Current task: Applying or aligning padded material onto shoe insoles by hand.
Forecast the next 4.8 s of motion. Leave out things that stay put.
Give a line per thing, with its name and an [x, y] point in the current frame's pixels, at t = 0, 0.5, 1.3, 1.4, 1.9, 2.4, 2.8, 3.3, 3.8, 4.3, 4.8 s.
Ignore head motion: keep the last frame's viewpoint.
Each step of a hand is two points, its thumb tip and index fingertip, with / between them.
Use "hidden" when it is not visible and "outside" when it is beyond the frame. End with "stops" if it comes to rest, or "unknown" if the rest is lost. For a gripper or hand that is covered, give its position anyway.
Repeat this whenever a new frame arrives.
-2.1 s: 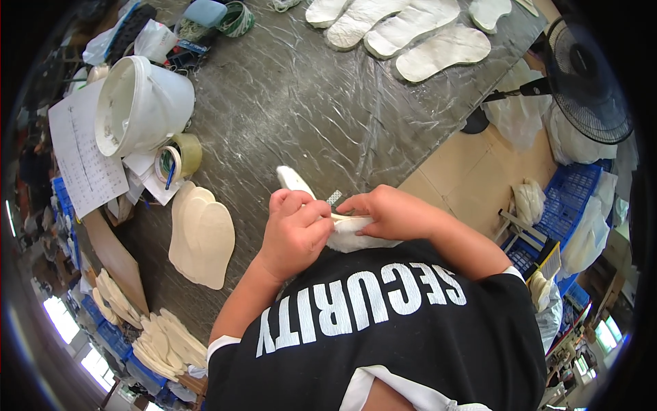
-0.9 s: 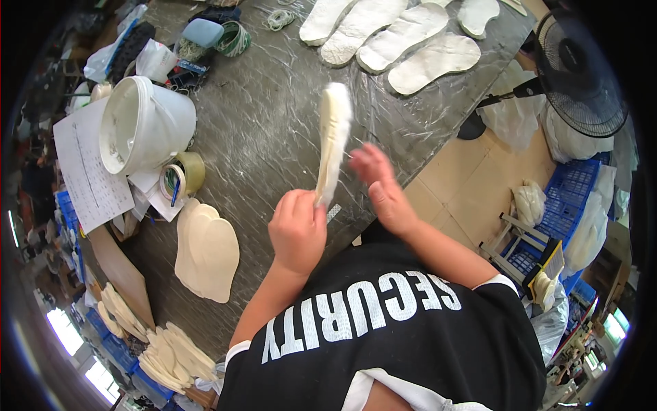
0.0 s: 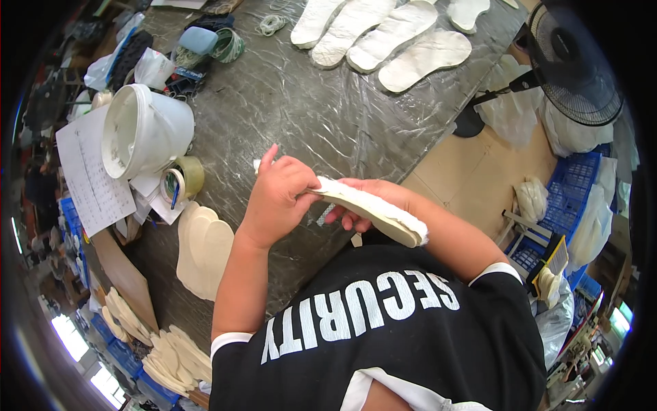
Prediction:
fleece-lined insole with beige backing: [349, 201] [345, 181] [341, 190] [341, 190] [337, 186] [331, 185] [326, 184] [330, 191] [322, 199] [331, 185] [339, 187]
left hand: [318, 197]/[314, 186] [327, 209]/[315, 208] [328, 193]/[330, 200] [331, 195]/[332, 203] [309, 161]/[318, 165] [312, 157]/[312, 162] [296, 157]/[297, 157] [281, 189]/[279, 178] [270, 189]/[271, 187] [338, 205]/[308, 162] [304, 203]/[288, 185]
right hand: [341, 188]/[323, 195] [352, 208]/[336, 187] [350, 189]/[338, 172] [348, 191]/[336, 173] [344, 186]/[330, 168] [321, 195]/[343, 128] [314, 195]/[321, 129] [346, 221]/[308, 177] [356, 182]/[346, 174] [326, 207]/[314, 165] [365, 176]/[376, 145]

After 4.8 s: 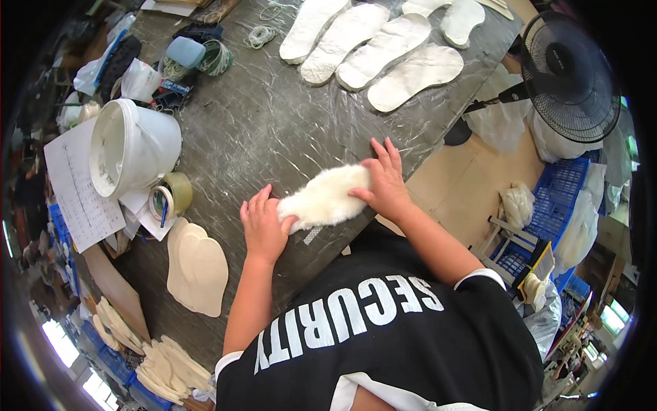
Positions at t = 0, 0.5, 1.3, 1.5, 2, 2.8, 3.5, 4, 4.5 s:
fleece-lined insole with beige backing: [325, 199] [290, 223] [285, 214] [283, 212] [299, 186] [289, 221] [109, 339] stops
flat beige insole marked 6T: [205, 275] [205, 275] [205, 275] [205, 275] [205, 275] [205, 275] [205, 275] [214, 273] [226, 279]
left hand: [291, 219]/[276, 201] [258, 243]/[259, 250] [248, 249]/[249, 248] [249, 250]/[248, 247] [241, 245]/[226, 248] [236, 285]/[225, 279] [119, 379]/[122, 371] [193, 289]/[193, 286] [215, 263]/[212, 263]
right hand: [352, 192]/[363, 161] [354, 206]/[355, 179] [348, 199]/[337, 181] [342, 199]/[333, 195] [369, 171]/[363, 171] [327, 174]/[318, 170] [284, 237]/[279, 236] [239, 227]/[236, 207] [253, 277]/[246, 277]

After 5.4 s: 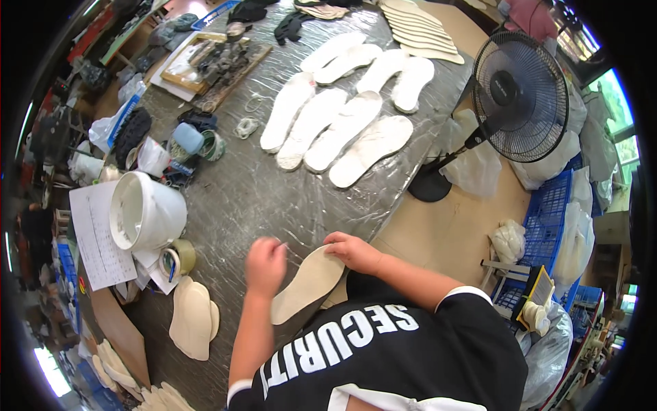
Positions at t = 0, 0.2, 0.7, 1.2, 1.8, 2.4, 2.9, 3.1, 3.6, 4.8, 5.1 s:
flat beige insole marked 6T: [308, 285] [335, 272] [329, 284] [288, 325] [286, 291] [300, 254] [299, 253] [299, 252] [300, 251] [293, 260] [292, 266]
white fleece insole pad: [371, 150] [368, 149] [339, 206] [290, 245] stops
left hand: [280, 247]/[273, 246] [327, 189]/[320, 189] [293, 253]/[293, 252] [243, 325]/[235, 321] [295, 319]/[271, 299] [293, 295]/[280, 278] [288, 296]/[277, 277] [288, 295]/[277, 276] [290, 292]/[279, 272] [305, 294]/[288, 274] [288, 291]/[275, 284]
right hand: [332, 258]/[325, 253] [363, 257]/[345, 254] [362, 282]/[353, 279] [334, 311]/[320, 309] [321, 258]/[314, 243] [336, 249]/[321, 238] [335, 250]/[318, 238] [335, 250]/[317, 238] [334, 249]/[317, 236] [323, 283]/[295, 243] [332, 280]/[302, 248]

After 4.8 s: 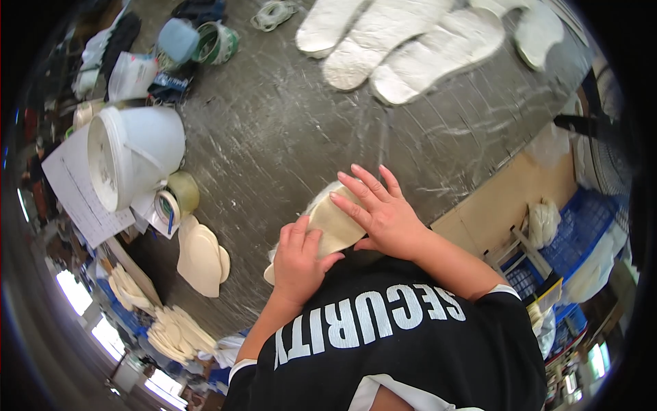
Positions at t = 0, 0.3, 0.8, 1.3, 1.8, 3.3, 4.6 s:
flat beige insole marked 6T: [328, 228] [331, 235] [333, 235] [338, 235] [339, 233] [340, 221] [331, 223]
white fleece insole pad: [318, 202] [318, 202] [318, 202] [321, 223] [326, 226] [324, 216] [320, 199]
left hand: [335, 257]/[318, 234] [314, 257]/[299, 246] [304, 247]/[300, 245] [309, 265]/[303, 259] [306, 260]/[300, 256] [306, 246]/[301, 239] [297, 234]/[296, 233]
right hand: [359, 249]/[334, 197] [371, 245]/[342, 204] [375, 247]/[348, 209] [372, 216]/[349, 174] [372, 221]/[338, 187] [340, 199]/[348, 200] [342, 180]/[334, 169]

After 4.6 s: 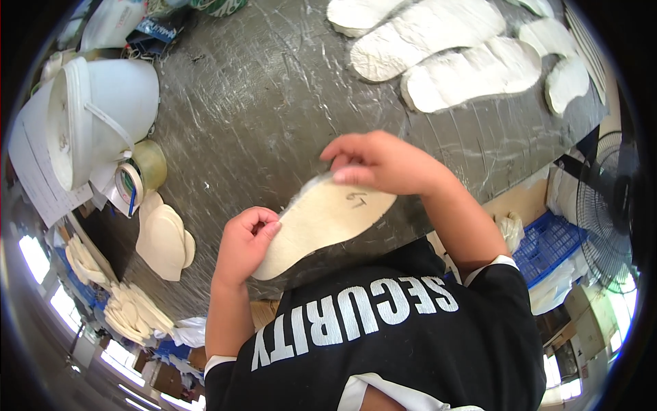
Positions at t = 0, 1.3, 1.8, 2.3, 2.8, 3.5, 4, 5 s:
flat beige insole marked 6T: [318, 221] [310, 214] [318, 213] [349, 214] [347, 208] [334, 213] [337, 213] [337, 207]
white fleece insole pad: [306, 190] [317, 214] [328, 208] [347, 195] [341, 196] [322, 203] [319, 205] [324, 199]
left hand: [276, 227]/[275, 225] [278, 222]/[280, 226] [286, 221]/[286, 225] [299, 208]/[293, 185] [258, 216]/[258, 206] [284, 208]/[289, 210] [286, 209]/[291, 213] [287, 217]/[286, 220]
right hand: [341, 178]/[332, 163] [345, 220]/[338, 209] [340, 230]/[332, 214] [335, 237]/[298, 207] [311, 240]/[275, 208] [323, 234]/[288, 204] [322, 233]/[293, 199] [320, 227]/[289, 195]

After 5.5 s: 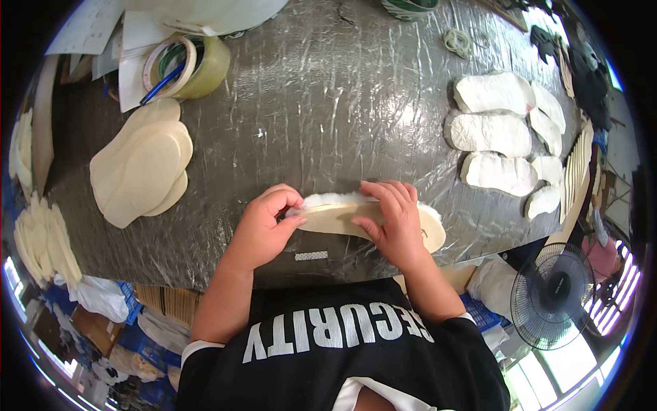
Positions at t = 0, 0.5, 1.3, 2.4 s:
flat beige insole marked 6T: [359, 220] [356, 228] [353, 254] [331, 228]
white fleece insole pad: [354, 202] [355, 218] [351, 266] [331, 223]
left hand: [297, 221]/[299, 211] [292, 204]/[293, 187] [310, 236]/[311, 217] [320, 246]/[322, 198]
right hand: [350, 225]/[364, 184] [347, 206]/[351, 207] [330, 234]/[318, 248] [319, 254]/[330, 205]

